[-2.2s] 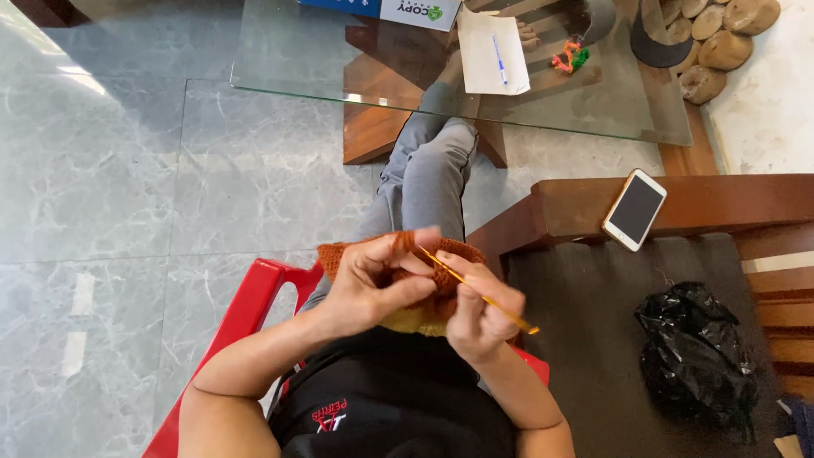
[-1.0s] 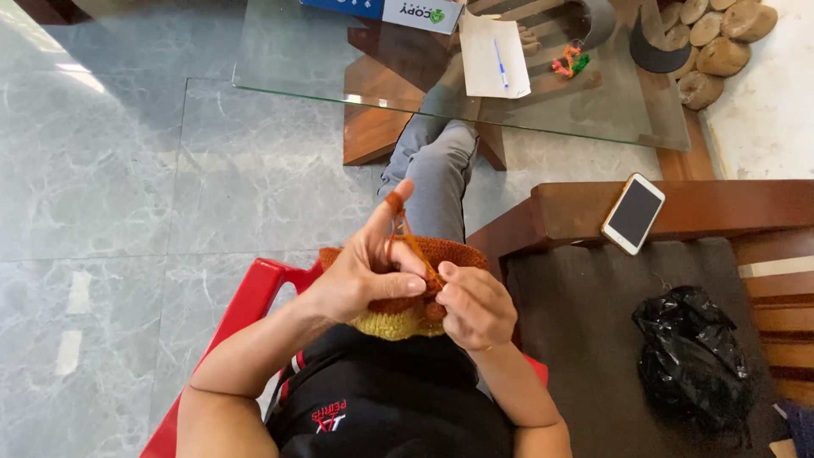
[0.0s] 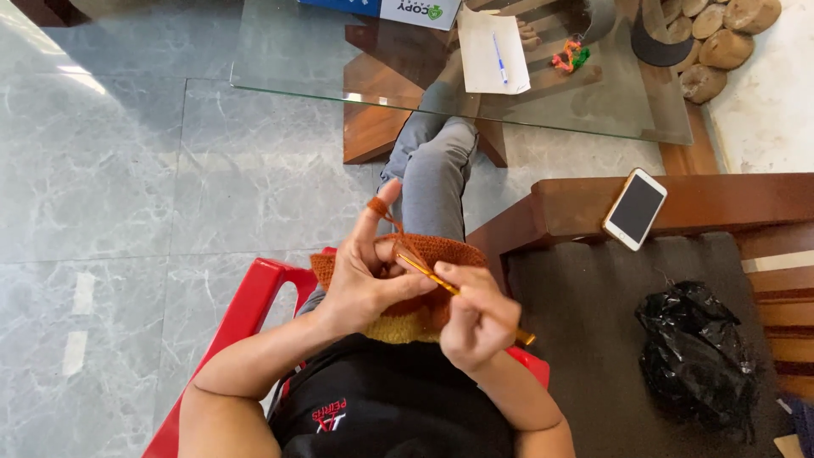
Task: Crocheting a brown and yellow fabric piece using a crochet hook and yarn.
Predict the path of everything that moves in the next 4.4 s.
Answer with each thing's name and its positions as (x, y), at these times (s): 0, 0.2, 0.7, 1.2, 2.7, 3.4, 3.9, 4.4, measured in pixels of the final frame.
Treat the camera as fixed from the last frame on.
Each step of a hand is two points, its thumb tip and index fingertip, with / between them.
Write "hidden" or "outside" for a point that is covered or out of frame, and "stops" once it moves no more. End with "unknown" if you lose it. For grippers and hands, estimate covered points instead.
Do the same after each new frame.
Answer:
orange crochet hook: (463, 296) (460, 293) (482, 266) (481, 297) (484, 267) (508, 253) (526, 191) (549, 112)
brown and yellow crochet piece: (404, 295) (404, 298) (411, 303) (408, 299) (408, 302) (421, 286) (563, 122) (457, 191)
left hand: (433, 285)/(396, 187) (434, 281)/(384, 179) (416, 304)/(419, 188) (414, 278)/(413, 195) (416, 283)/(424, 209) (326, 235)/(348, 201) (41, 80)/(68, 51) unknown
right hand: (458, 293)/(463, 296) (443, 285)/(459, 287) (497, 264)/(487, 262) (460, 284)/(450, 279) (484, 264)/(484, 266) (515, 244)/(514, 245) outside (555, 96)/(560, 85)

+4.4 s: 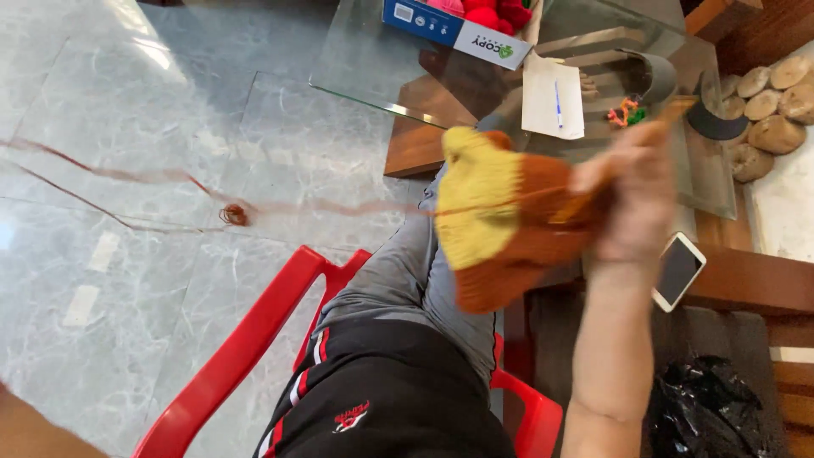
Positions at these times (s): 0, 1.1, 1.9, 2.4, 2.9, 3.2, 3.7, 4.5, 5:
orange crochet hook: (619, 163) (523, 257) (524, 298) (497, 305) (550, 312) (571, 319) (517, 299) (544, 331) (518, 325)
brown and yellow crochet piece: (515, 219) (450, 329) (459, 353) (437, 346) (443, 357) (446, 349) (436, 311) (439, 312) (429, 305)
right hand: (629, 149)/(634, 140) (530, 247)/(524, 252) (531, 286)/(524, 288) (507, 296)/(498, 294) (558, 312)/(551, 309) (569, 319)/(570, 320) (506, 286)/(510, 287) (546, 332)/(544, 331) (512, 318)/(520, 323)

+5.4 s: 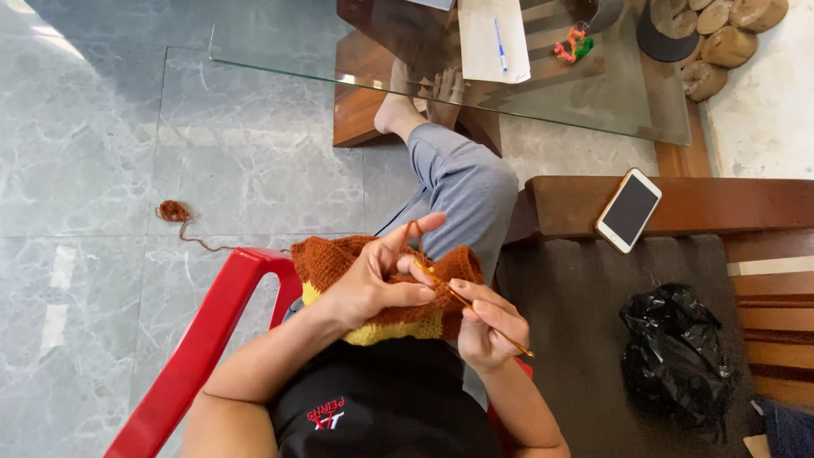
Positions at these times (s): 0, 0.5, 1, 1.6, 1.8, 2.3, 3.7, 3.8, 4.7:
orange crochet hook: (473, 309) (505, 296) (502, 286) (509, 287) (506, 286) (486, 304) (451, 316) (446, 307) (457, 297)
left hand: (435, 299)/(435, 216) (421, 299)/(447, 246) (428, 293)/(419, 209) (431, 305)/(444, 225) (429, 302)/(444, 226) (456, 291)/(426, 207) (427, 286)/(419, 221) (430, 287)/(421, 219) (438, 286)/(429, 226)
right hand: (470, 313)/(476, 310) (511, 297)/(509, 295) (509, 288)/(512, 290) (520, 289)/(518, 287) (517, 285)/(517, 284) (472, 303)/(481, 305) (445, 308)/(438, 310) (447, 302)/(434, 306) (447, 289)/(448, 288)

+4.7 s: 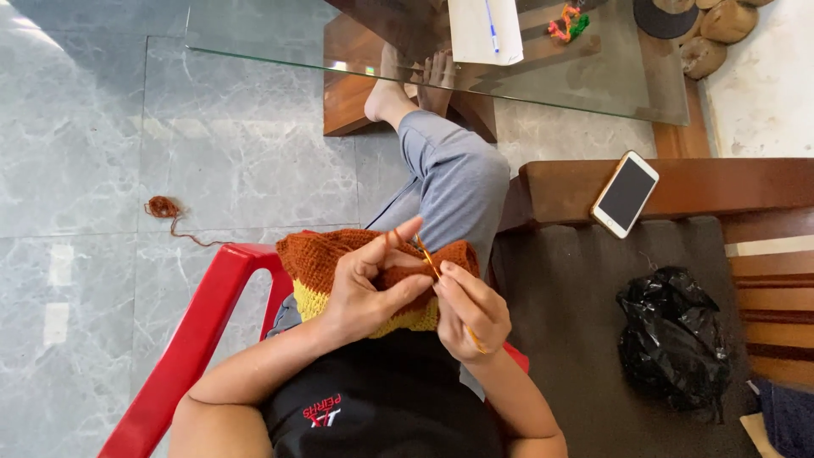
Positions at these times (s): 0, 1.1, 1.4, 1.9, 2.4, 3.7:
orange crochet hook: (449, 291) (491, 279) (483, 279) (456, 305) (496, 306) (492, 285)
left hand: (429, 282)/(418, 219) (421, 296)/(432, 262) (364, 266)/(381, 243) (443, 296)/(394, 197) (407, 304)/(420, 207) (413, 290)/(424, 227)
right hand: (439, 283)/(439, 283) (485, 276)/(481, 278) (488, 278)/(483, 279) (447, 297)/(446, 296) (492, 306)/(486, 305) (493, 284)/(489, 284)

